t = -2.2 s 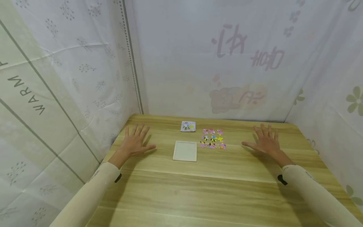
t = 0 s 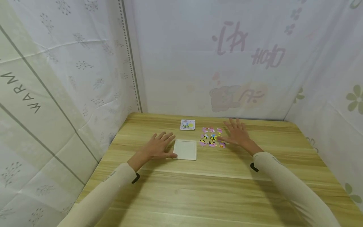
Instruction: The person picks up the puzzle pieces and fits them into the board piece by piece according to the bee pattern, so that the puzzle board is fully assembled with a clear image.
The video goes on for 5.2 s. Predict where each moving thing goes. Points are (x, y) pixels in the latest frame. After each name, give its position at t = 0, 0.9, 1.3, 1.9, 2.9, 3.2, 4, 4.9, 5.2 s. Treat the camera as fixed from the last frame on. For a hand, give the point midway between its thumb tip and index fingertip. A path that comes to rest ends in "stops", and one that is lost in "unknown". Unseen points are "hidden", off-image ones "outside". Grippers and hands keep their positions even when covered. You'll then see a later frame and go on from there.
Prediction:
pink corner puzzle piece: (205, 129) (205, 129) (205, 129) (205, 129) (205, 129) (201, 130) (194, 136) (182, 144) (180, 145)
right hand: (219, 130) (209, 130) (205, 129) (202, 131) (201, 131) (199, 131) (191, 138) (179, 145) (177, 145)

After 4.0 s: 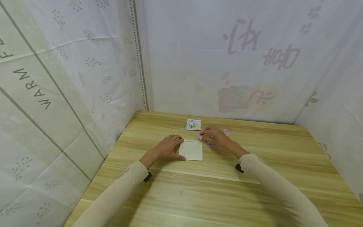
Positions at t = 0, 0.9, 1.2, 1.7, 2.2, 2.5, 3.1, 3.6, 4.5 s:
pink corner puzzle piece: (200, 137) (188, 145) stops
right hand: (197, 138) (186, 145) (183, 145) (181, 145) (181, 144) (183, 143) (202, 133) (213, 130) (211, 131)

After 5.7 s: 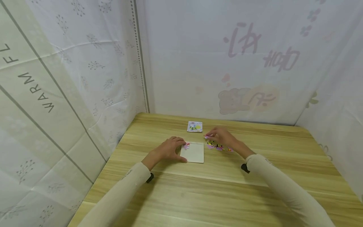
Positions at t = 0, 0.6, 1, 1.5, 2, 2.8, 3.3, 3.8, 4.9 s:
pink edge puzzle piece: (207, 137) (200, 142) (194, 145) stops
right hand: (204, 139) (197, 143) (192, 145) (189, 147) (189, 148) (188, 148) (192, 143) (203, 139) (225, 134)

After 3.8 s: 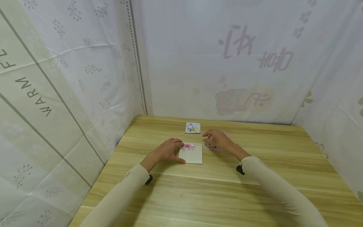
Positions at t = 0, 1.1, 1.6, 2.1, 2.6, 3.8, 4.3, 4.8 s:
pink and yellow corner puzzle piece: (227, 135) (225, 134) (225, 135) (224, 135) (223, 136) (207, 142) (200, 146) (197, 148)
right hand: (201, 139) (223, 134) (222, 136) (221, 138) (221, 137) (204, 143) (198, 147) (194, 149)

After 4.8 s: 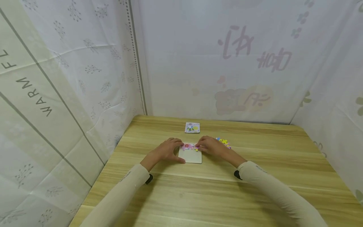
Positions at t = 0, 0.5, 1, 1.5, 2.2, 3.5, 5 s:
white and black puzzle piece: (209, 140) (209, 140) (209, 140) (209, 140) (210, 140) (204, 142) (185, 150)
right hand: (194, 149) (193, 149) (193, 147) (201, 141) (206, 141) (201, 144) (181, 153)

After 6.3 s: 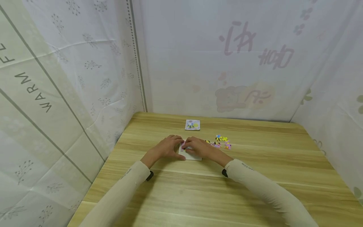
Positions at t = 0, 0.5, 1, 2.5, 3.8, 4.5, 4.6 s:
blue and yellow puzzle piece: (218, 137) (218, 137) (218, 137) (218, 138) (208, 140) (200, 143) (198, 144)
right hand: (180, 151) (180, 151) (187, 147) (215, 139) (206, 141) (198, 144) (197, 144)

